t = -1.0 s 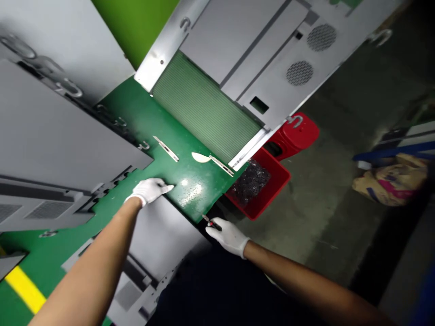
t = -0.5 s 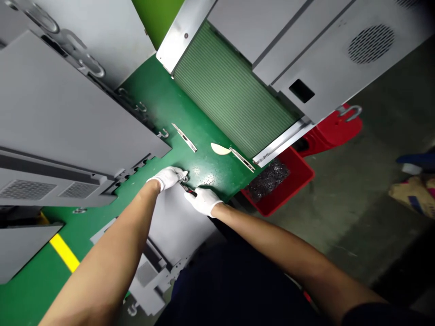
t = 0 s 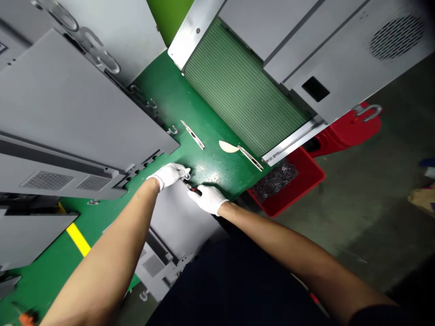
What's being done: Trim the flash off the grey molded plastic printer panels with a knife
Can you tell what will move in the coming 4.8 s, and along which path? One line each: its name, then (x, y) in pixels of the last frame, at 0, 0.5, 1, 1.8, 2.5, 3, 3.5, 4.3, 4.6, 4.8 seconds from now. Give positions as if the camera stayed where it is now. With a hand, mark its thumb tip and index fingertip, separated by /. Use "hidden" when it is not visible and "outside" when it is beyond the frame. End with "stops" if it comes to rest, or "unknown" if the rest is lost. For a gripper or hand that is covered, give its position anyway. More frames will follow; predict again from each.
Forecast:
grey molded plastic printer panel: (170, 235) (169, 240) (170, 244) (169, 242) (167, 244) (167, 243) (159, 248) hidden hidden hidden
red-handled flush cutters: (194, 189) (191, 191) (189, 189) (187, 187) (186, 187) (186, 186) (232, 199) (243, 203) (234, 200) (232, 195)
left hand: (192, 172)/(188, 178) (190, 175)/(185, 181) (191, 178)/(186, 178) (189, 175)/(184, 176) (187, 173)/(182, 176) (187, 172)/(182, 176) (201, 167)/(200, 175) unknown
right hand: (190, 193)/(198, 196) (187, 195)/(195, 198) (184, 192)/(198, 196) (183, 190)/(196, 192) (182, 189)/(193, 194) (180, 189)/(193, 193) (236, 200)/(237, 214) (244, 204)/(246, 219) (232, 200)/(237, 215) (231, 194)/(235, 209)

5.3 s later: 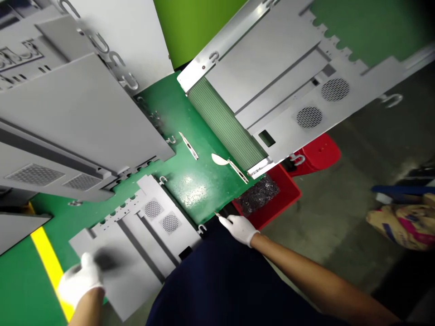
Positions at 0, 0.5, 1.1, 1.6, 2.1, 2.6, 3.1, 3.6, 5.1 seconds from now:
grey molded plastic printer panel: (136, 246) (142, 238) (153, 233) (153, 234) (153, 233) (152, 233) (153, 234) (152, 235) (151, 249)
red-handled flush cutters: (222, 217) (223, 222) (210, 218) (210, 218) (211, 220) (210, 219) (209, 218) (206, 215) (202, 205)
left hand: (112, 240)/(118, 240) (213, 213)/(199, 216) (210, 208)/(200, 209) (209, 207)/(200, 209) (208, 208)/(200, 209) (209, 208)/(199, 209) (209, 208)/(199, 209) (209, 208)/(198, 208) (179, 177)/(171, 181)
right hand: (221, 217)/(228, 228) (222, 223)/(230, 229) (207, 220)/(215, 226) (207, 220)/(215, 227) (207, 221)/(214, 228) (206, 220)/(214, 225) (205, 220)/(215, 222) (201, 219)/(212, 221) (199, 205)/(204, 217)

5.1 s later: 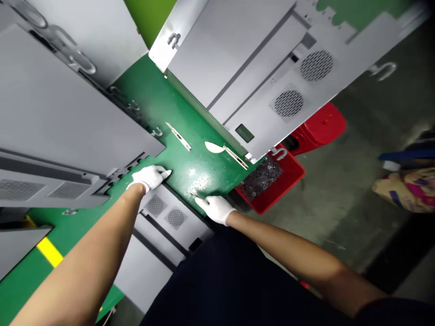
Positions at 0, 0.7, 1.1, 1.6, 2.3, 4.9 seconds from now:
grey molded plastic printer panel: (153, 249) (152, 244) (152, 243) (153, 245) (151, 246) outside
red-handled flush cutters: (200, 198) (171, 189) (170, 190) (172, 187) (184, 178) hidden
slim metal trimming knife: (179, 137) (179, 137) (179, 137) (179, 137) (179, 137) outside
left hand: (172, 173)/(164, 178) (167, 174)/(164, 179) (166, 174)/(164, 179) (166, 176)/(164, 180) (163, 168)/(163, 172) outside
right hand: (196, 199)/(204, 210) (165, 192)/(177, 197) (164, 189)/(177, 198) (164, 191)/(180, 194) (178, 181)/(190, 189) unknown

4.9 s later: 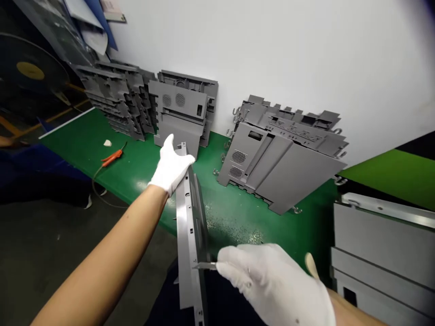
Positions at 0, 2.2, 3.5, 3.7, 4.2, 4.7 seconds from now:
grey molded plastic printer panel: (190, 235) (203, 233) (188, 220) stops
slim metal trimming knife: (214, 266) (232, 280) (192, 153) (193, 152) (195, 154) (194, 156)
left hand: (194, 161)/(175, 135) (202, 159)/(203, 148) (186, 137)/(190, 147) (187, 137)/(190, 147) stops
right hand: (225, 263)/(241, 286) (232, 281)/(255, 305) (192, 153)/(212, 162) (193, 154)/(213, 161) (195, 154)/(215, 161) (194, 158)/(215, 165)

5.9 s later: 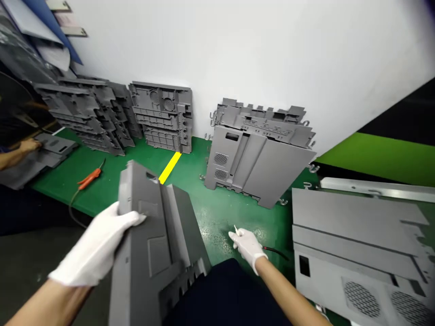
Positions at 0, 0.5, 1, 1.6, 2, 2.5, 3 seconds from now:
grey molded plastic printer panel: (156, 249) (135, 251) (42, 251) (57, 252) (111, 237) (135, 229) (136, 228)
slim metal trimming knife: (238, 234) (242, 222) (120, 219) (206, 183) (162, 230) (131, 253) (132, 255)
right hand: (229, 231)/(237, 241) (222, 226)/(231, 231) (114, 250)/(119, 234) (191, 171)/(197, 184) (150, 221)/(166, 239) (126, 254)/(154, 270) (128, 260)/(151, 271)

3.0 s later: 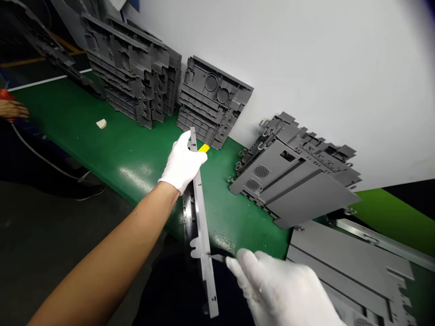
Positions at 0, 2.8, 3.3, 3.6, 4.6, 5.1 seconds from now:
grey molded plastic printer panel: (200, 222) (194, 209) (194, 201) stops
slim metal trimming knife: (226, 260) (227, 235) (201, 147) (203, 147) (204, 151) (202, 166)
left hand: (202, 158)/(196, 134) (200, 128)/(196, 125) (193, 117)/(197, 135) (197, 118)/(199, 134) stops
right hand: (231, 267)/(252, 284) (209, 237)/(230, 244) (202, 143)/(215, 157) (203, 144)/(218, 158) (204, 151)/(221, 163) (204, 156)/(224, 173)

